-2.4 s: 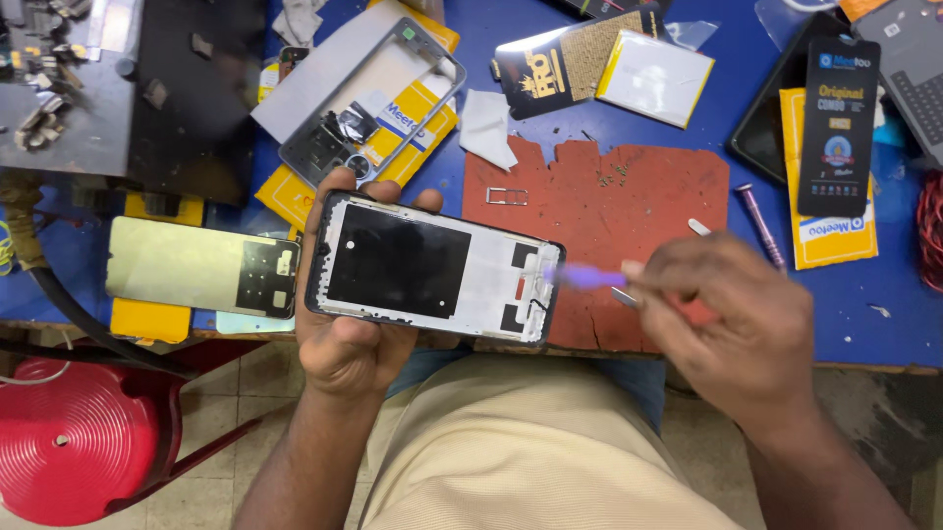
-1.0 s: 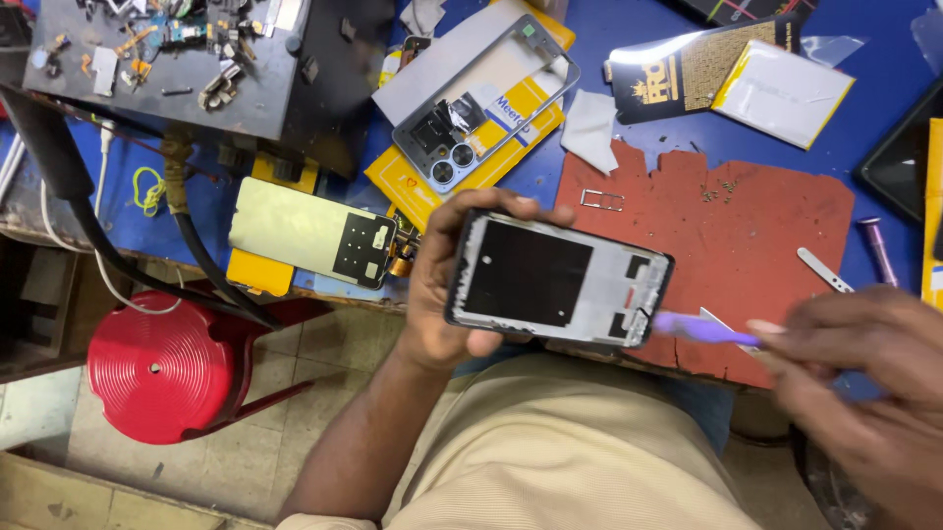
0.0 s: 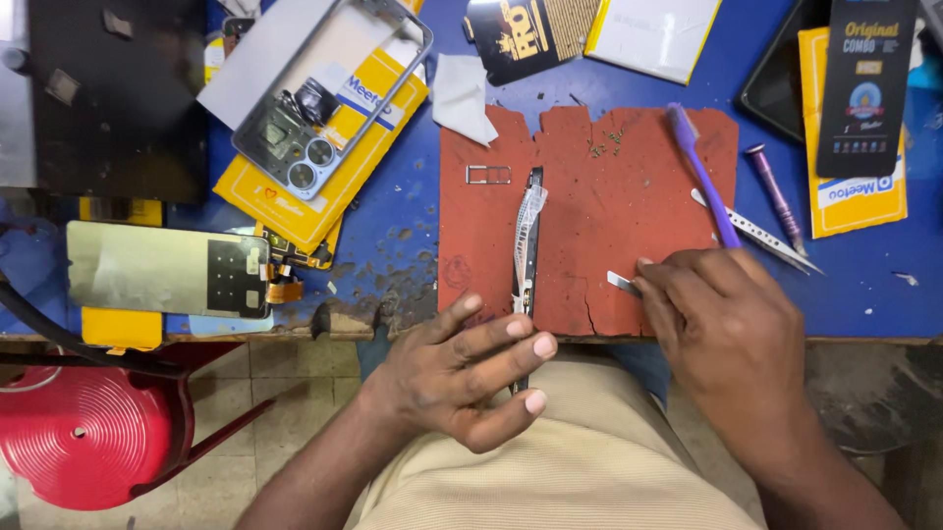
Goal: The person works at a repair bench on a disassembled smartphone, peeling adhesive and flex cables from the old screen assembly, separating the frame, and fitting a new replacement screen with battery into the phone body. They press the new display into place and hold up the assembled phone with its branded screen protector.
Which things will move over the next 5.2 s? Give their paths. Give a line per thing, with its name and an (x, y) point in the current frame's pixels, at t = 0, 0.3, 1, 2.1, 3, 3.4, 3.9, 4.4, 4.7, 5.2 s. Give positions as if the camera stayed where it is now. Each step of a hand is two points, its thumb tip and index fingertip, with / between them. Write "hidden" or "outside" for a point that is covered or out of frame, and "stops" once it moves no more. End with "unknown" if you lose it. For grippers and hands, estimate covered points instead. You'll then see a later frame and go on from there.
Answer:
smartphone body frame: (526, 272) (526, 280) (526, 268) (530, 255) (534, 269) (531, 270) (528, 262) (527, 264) (515, 268) (569, 392)
thin metal cutter blade: (625, 284) (619, 290) (570, 200) hidden hidden hidden hidden hidden (577, 337) (654, 254)
left hand: (524, 375)/(534, 396) (516, 380)/(528, 405) (516, 371)/(516, 389) (526, 371)/(525, 377) (528, 378)/(528, 389) (526, 382)/(525, 390) (526, 371)/(525, 378) (524, 374)/(526, 381) (521, 359)/(480, 354) (399, 427)/(490, 237)
right hand: (638, 285)/(644, 270) (632, 303)/(644, 290) (577, 213)/(581, 190) (564, 207)/(554, 191) (557, 250)/(552, 228) (543, 333)/(542, 307) (537, 383)/(534, 352) (546, 383)/(548, 366) (593, 343)/(589, 328) (667, 264)/(675, 250)

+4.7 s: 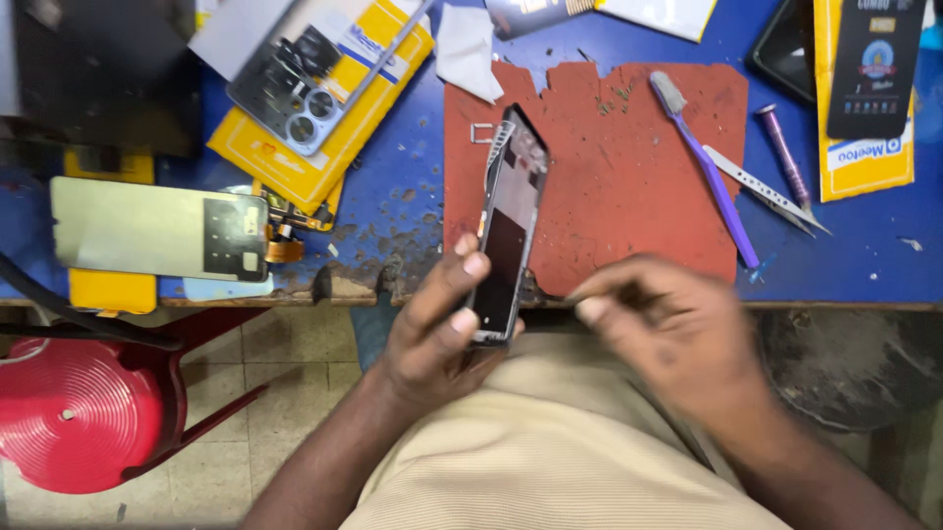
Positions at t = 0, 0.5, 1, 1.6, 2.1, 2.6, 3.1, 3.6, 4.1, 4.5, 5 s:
smartphone body frame: (510, 228) (567, 336) (548, 344) (632, 314) (391, 280) (416, 252) (378, 201) (317, 172) (304, 171) (321, 187) (339, 213)
thin metal cutter blade: (572, 302) (649, 220) (655, 221) (667, 221) (681, 221) stops
Meetoo replacement screen with black front and yellow back: (875, 52) (875, 52) (875, 52) (875, 52) (889, 14) (894, 53) (840, 209) (734, 254) (682, 252) (646, 240) (595, 225)
left hand: (515, 324)/(475, 312) (390, 370)/(486, 184) (421, 339)/(625, 203) (514, 224)/(709, 145) (270, 217)/(370, 146) (278, 184)/(397, 100) (208, 151)/(321, 41) (118, 168)/(221, 28) (125, 219)/(215, 40) (191, 277)/(250, 74) (283, 345)/(273, 127)
right hand: (588, 308)/(584, 293) (663, 230)/(671, 214) (671, 220)/(676, 205) (638, 269)/(642, 232) (864, 35)/(927, 3) (833, 82)/(895, 45) (840, 188)/(871, 132) (617, 324)/(688, 182) (597, 316)/(699, 186) (573, 323)/(693, 199) (546, 330)/(630, 168)

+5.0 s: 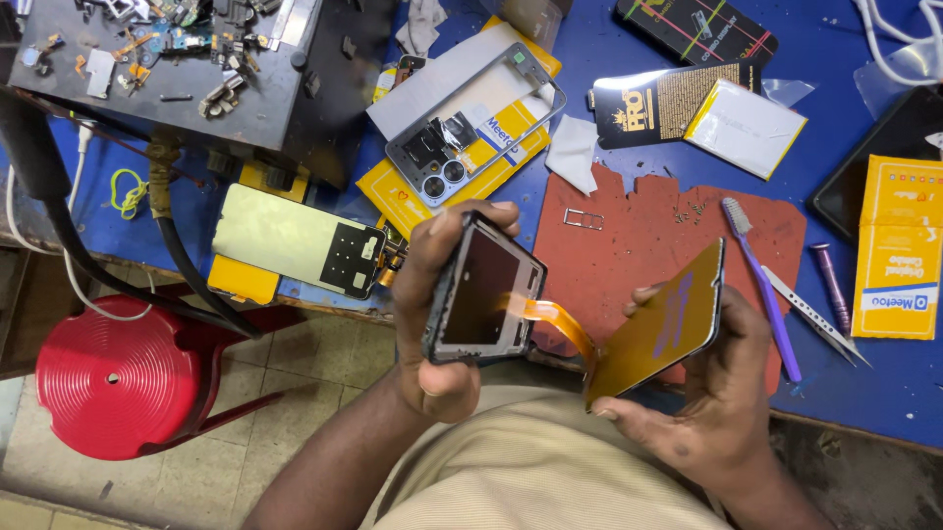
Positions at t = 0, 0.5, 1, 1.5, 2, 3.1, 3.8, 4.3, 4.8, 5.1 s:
smartphone body frame: (486, 291) (504, 316) (505, 290) (518, 296) (525, 302) (535, 309) (526, 300) (530, 299) (529, 299) (533, 307)
Meetoo replacement screen with black front and yellow back: (660, 331) (659, 320) (663, 360) (760, 360) (809, 427) (726, 407) (738, 451) (719, 434) (594, 332) (499, 310)
left hand: (435, 384)/(444, 217) (457, 410)/(484, 244) (434, 333)/(477, 194) (455, 325)/(495, 197) (437, 311)/(483, 188) (450, 307)/(497, 199) (435, 251)/(512, 180) (442, 260)/(519, 188) (444, 260)/(531, 193) (445, 274)/(532, 192)
right hand: (599, 412)/(698, 292) (609, 408)/(652, 268) (620, 428)/(662, 303) (690, 430)/(771, 302) (760, 488)/(879, 367) (668, 461)/(747, 336) (703, 407)/(701, 393) (699, 394)/(695, 383) (585, 380)/(622, 291) (561, 374)/(583, 281)

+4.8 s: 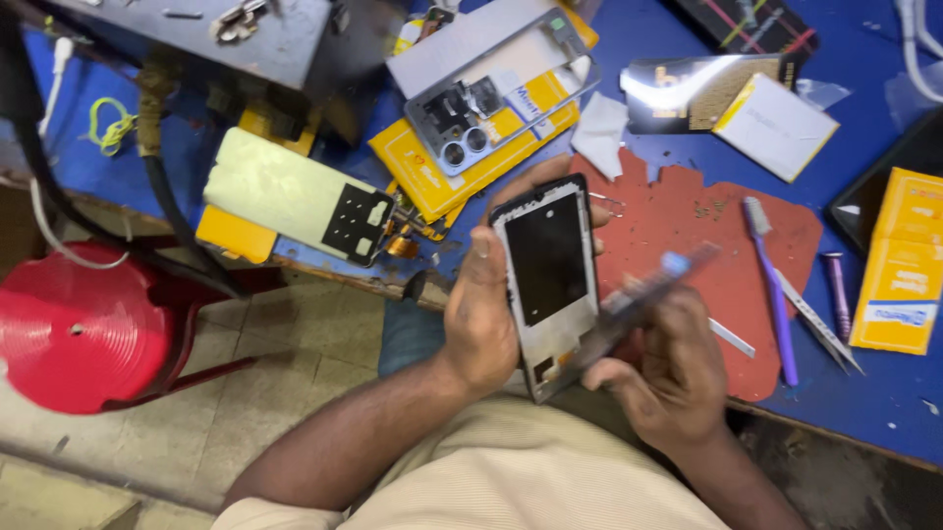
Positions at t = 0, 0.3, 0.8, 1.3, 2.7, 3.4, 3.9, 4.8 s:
smartphone body frame: (548, 283) (547, 291) (540, 285) (536, 267) (564, 208) (562, 216) (567, 219) (557, 216)
Meetoo replacement screen with black front and yellow back: (626, 321) (547, 288) (538, 282) (536, 264) hidden hidden hidden hidden
left hand: (470, 233)/(558, 174) (471, 248)/(559, 173) (555, 252)/(557, 173) (531, 230)/(530, 167) (493, 159)/(606, 145) (506, 160)/(601, 188) (519, 169)/(608, 203) (506, 163)/(597, 190)
right hand: (586, 369)/(633, 284) (562, 360)/(596, 270) (576, 348)/(608, 270) (600, 346)/(604, 299) (642, 303)/(638, 285) (626, 310)/(617, 287) (606, 298)/(621, 291) (606, 308)/(615, 283)

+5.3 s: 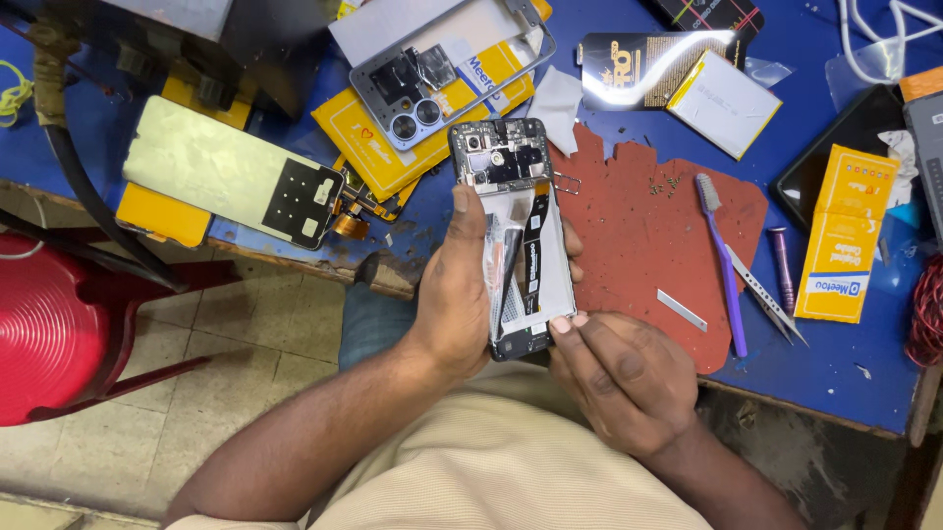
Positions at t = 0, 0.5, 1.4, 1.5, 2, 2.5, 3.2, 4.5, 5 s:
smartphone body frame: (513, 238) (531, 242) (517, 224) (519, 224) (516, 222) (510, 217) (518, 219) (513, 226) (523, 230)
left hand: (452, 193)/(553, 209) (487, 254)/(576, 229) (521, 292)/(536, 196) (526, 289)/(535, 188) (530, 284)/(527, 188) (536, 277)/(516, 182) (540, 284)/(529, 194) (504, 263)/(551, 226) (502, 267)/(562, 235)
right hand: (559, 336)/(564, 320) (614, 330)/(624, 314) (542, 309)/(573, 288) (543, 305)/(571, 286) (550, 291)/(567, 286) (550, 289)/(569, 279) (556, 284)/(578, 286) (579, 294)/(589, 292) (588, 282)/(597, 282)

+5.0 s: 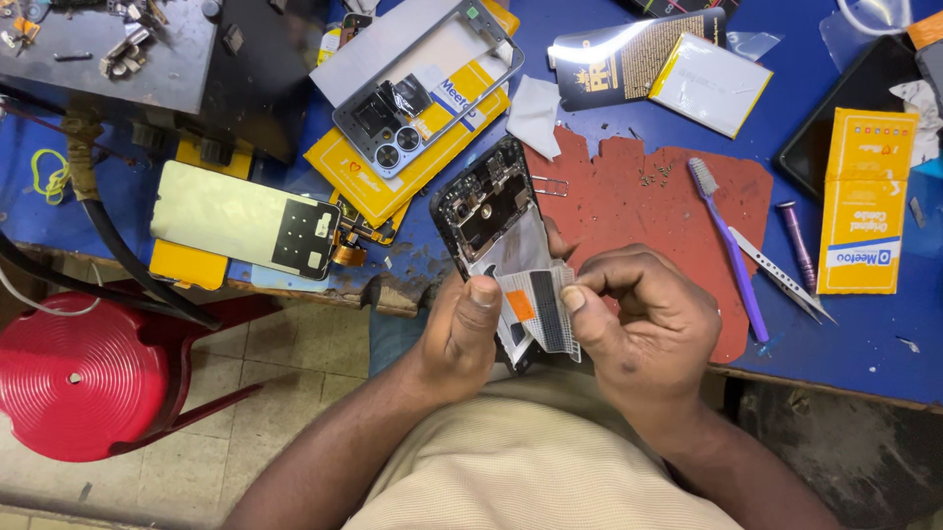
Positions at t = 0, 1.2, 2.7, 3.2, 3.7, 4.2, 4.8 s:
smartphone body frame: (501, 247) (511, 271) (521, 262) (522, 262) (521, 261) (519, 266) (513, 274)
left hand: (476, 288)/(547, 245) (440, 272)/(559, 258) (485, 296)/(556, 299) (488, 294)/(566, 282) (490, 294)/(553, 278) (489, 282)/(544, 261) (452, 252)/(547, 263)
right hand: (575, 290)/(585, 289) (593, 285)/(605, 255) (532, 291)/(558, 244) (530, 292)/(555, 241) (535, 286)/(548, 241) (545, 279)/(534, 236) (574, 269)/(558, 238)

